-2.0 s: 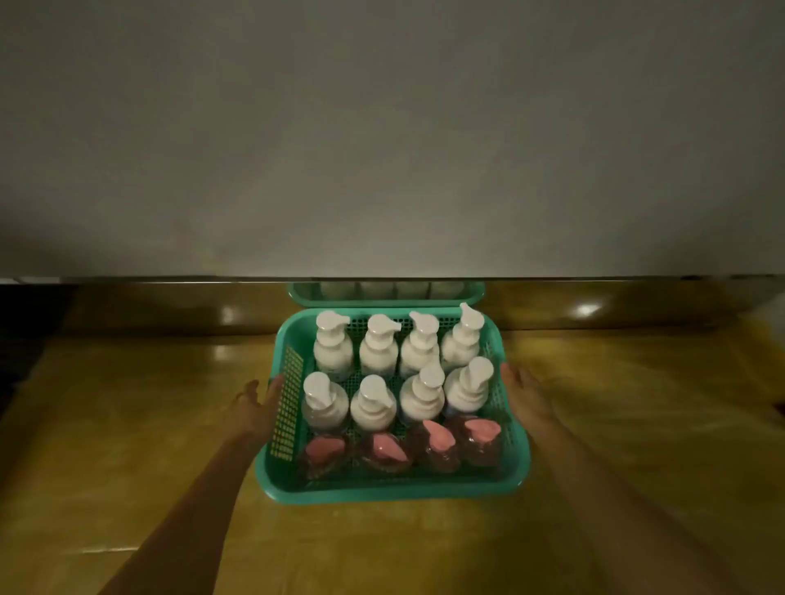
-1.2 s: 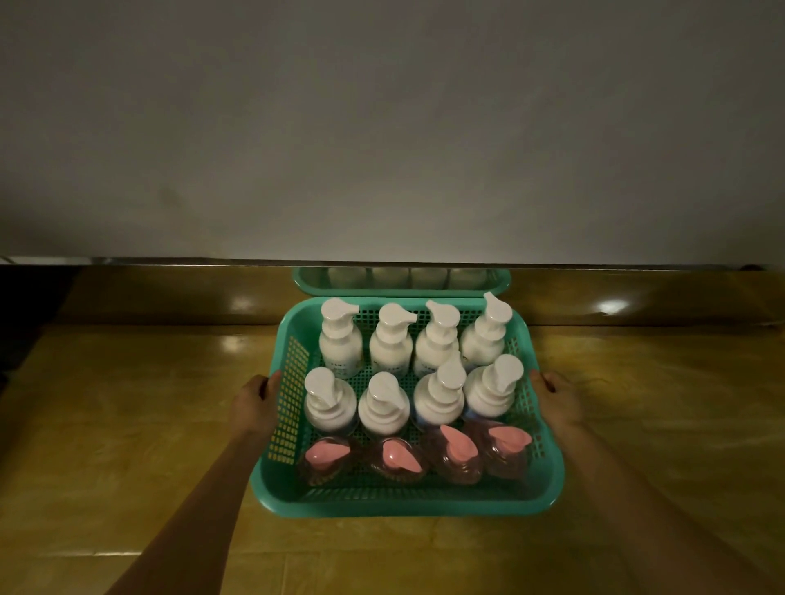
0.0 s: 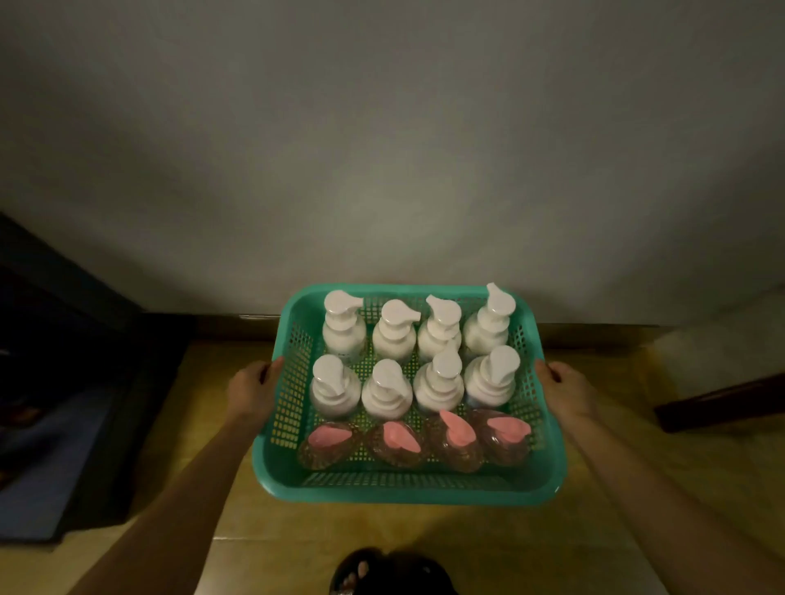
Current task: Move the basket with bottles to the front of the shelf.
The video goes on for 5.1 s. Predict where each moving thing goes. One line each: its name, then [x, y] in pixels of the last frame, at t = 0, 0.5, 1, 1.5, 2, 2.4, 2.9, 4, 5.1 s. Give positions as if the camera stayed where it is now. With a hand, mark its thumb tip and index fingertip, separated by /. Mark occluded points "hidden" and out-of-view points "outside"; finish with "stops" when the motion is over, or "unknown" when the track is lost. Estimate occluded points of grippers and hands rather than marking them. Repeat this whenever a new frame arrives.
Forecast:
green plastic basket: [410, 396] [397, 417] outside hidden hidden hidden hidden hidden hidden
left hand: [280, 358]/[277, 386] outside unknown
right hand: [536, 361]/[531, 379] [736, 272]/[714, 320] [268, 339]/[315, 397] unknown

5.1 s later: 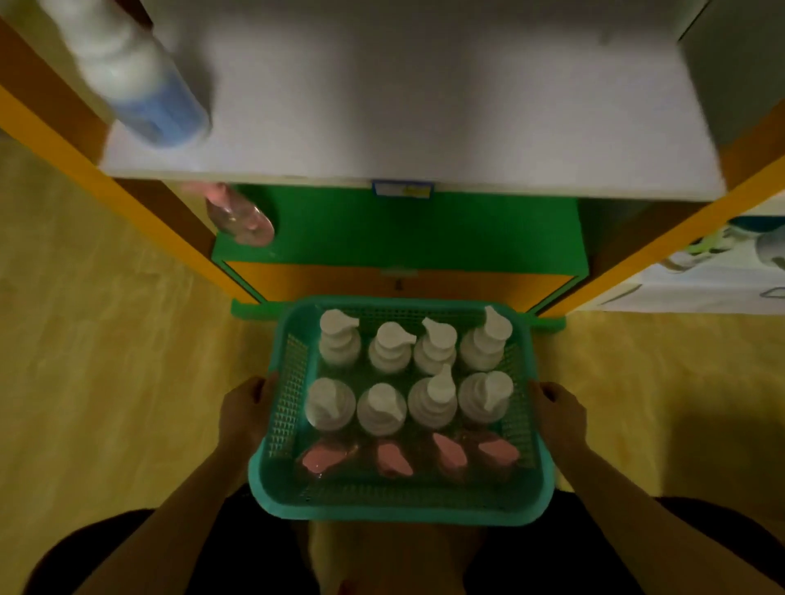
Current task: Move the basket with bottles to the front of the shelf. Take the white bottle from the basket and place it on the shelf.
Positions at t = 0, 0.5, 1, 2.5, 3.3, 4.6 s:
tall white pump bottle: [340, 340] [340, 340] [340, 340] [307, 318] outside outside
tall white pump bottle: [391, 348] [391, 348] [391, 348] [403, 323] hidden outside
left hand: [274, 370]/[282, 401] [308, 384]/[312, 400] [314, 389]/[312, 402] [294, 264]/[263, 178] unknown

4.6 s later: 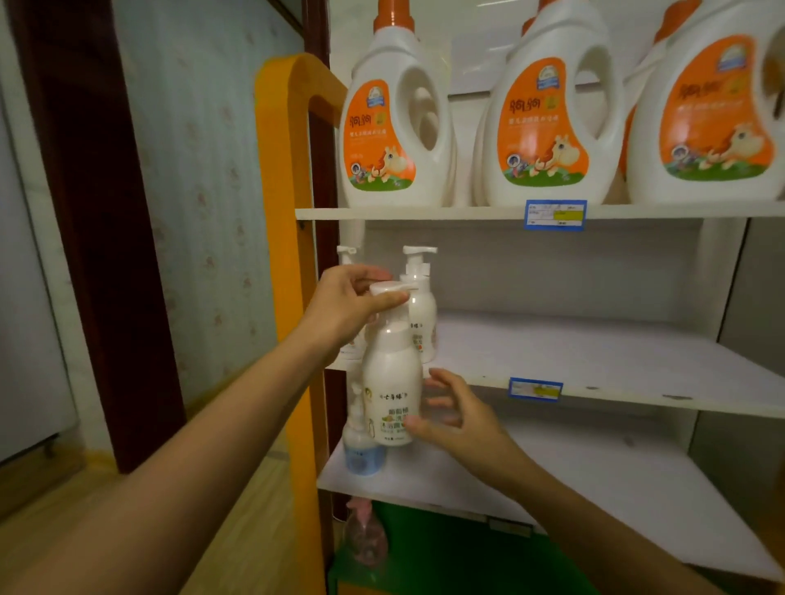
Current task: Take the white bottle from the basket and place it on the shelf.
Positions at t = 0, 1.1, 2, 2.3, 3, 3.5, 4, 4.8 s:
tall white pump bottle: [391, 371] [486, 317] hidden hidden [480, 309] stops
tall white pump bottle: hidden hidden outside outside outside [483, 491] [487, 421] [519, 403]
tall white pump bottle: hidden hidden hidden outside outside [597, 465] [586, 320] [595, 324]
left hand: [407, 291]/[394, 270] [469, 346]/[478, 358] outside outside outside/[494, 592] [509, 424]/[465, 368] [522, 344]/[475, 296] [564, 330]/[512, 286]
right hand: [403, 417]/[420, 368] [480, 348]/[507, 327] unknown

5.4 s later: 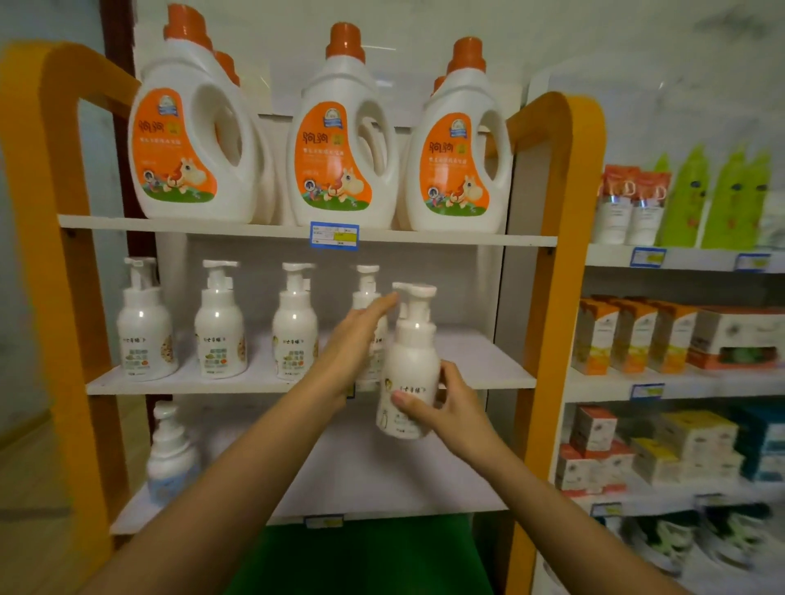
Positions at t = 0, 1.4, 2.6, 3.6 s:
tall white pump bottle: [408, 368] [363, 328] stops
white pump bottle with blue label: hidden hidden outside [180, 566]
white pump bottle with blue label: hidden hidden outside [250, 489]
left hand: [397, 300]/[392, 310] [362, 508]/[360, 481] outside [180, 516]/[165, 483]
right hand: [392, 395]/[415, 359] [370, 522]/[375, 474] outside [239, 445]/[242, 428]

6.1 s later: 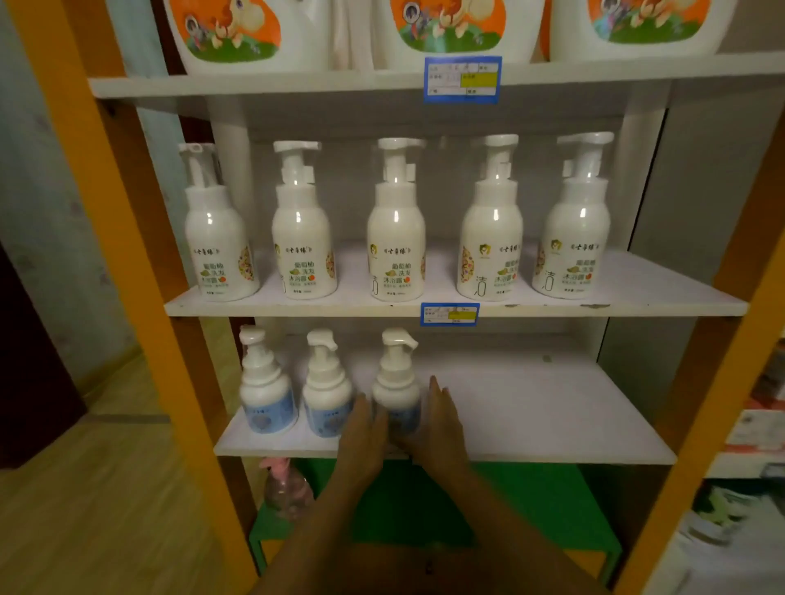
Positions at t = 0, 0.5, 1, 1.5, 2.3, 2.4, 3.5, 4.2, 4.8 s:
white pump bottle with blue label: outside outside outside outside [403, 482] [401, 468] [434, 476] [530, 398] [520, 386]
white pump bottle with blue label: outside outside outside outside [476, 439] [472, 417] [457, 387] stops
left hand: [384, 405]/[394, 406] outside outside outside [426, 415]/[404, 384] [421, 406]/[399, 370] [452, 414]/[436, 389] [529, 410]/[516, 400] [512, 442]/[524, 435]
right hand: [375, 428]/[425, 381] outside outside outside [478, 398]/[477, 356] [473, 381]/[473, 345] [396, 545]/[431, 457] [512, 432]/[535, 395] [495, 421]/[538, 383]

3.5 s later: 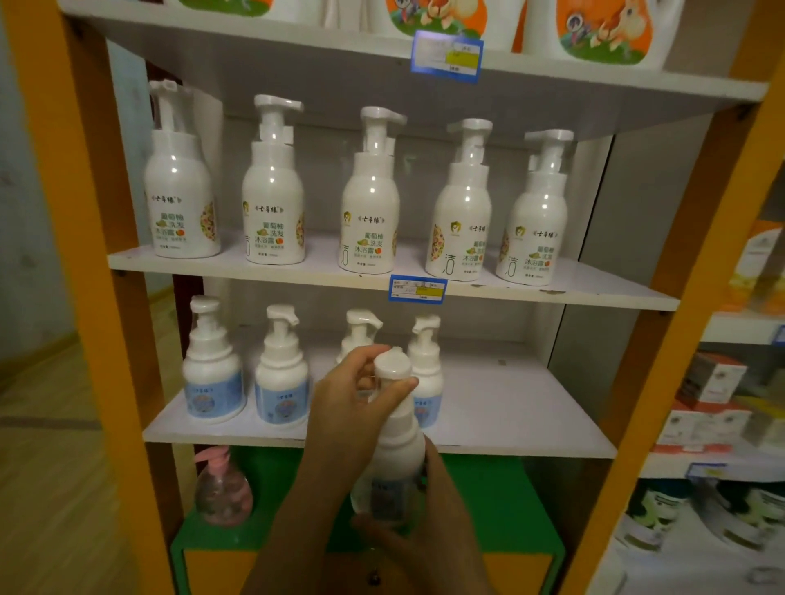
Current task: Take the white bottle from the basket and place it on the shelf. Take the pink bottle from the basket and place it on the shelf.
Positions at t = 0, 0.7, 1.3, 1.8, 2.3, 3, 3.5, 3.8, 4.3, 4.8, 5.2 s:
white pump bottle with blue label: [392, 444] [489, 382] [478, 378] stops
clear pink pump bottle: outside outside outside outside outside outside [227, 593] [207, 554] [183, 493] [193, 495] [256, 530]
clear pink pump bottle: outside outside outside outside outside outside [330, 536] [298, 509] [279, 490] [282, 491] hidden
left hand: [414, 381]/[402, 351] [489, 385]/[475, 384] [469, 424]/[482, 416] outside outside outside [243, 528]/[253, 525] [215, 494]/[232, 475] [182, 445]/[200, 435] [195, 436]/[213, 420] [267, 471]/[282, 445]
right hand: [346, 523]/[388, 434] [468, 422]/[492, 385] [452, 411]/[494, 378] outside outside outside [334, 481]/[332, 479] [295, 471]/[296, 460] [278, 464]/[281, 453] [279, 492]/[281, 449] [233, 585]/[266, 507]

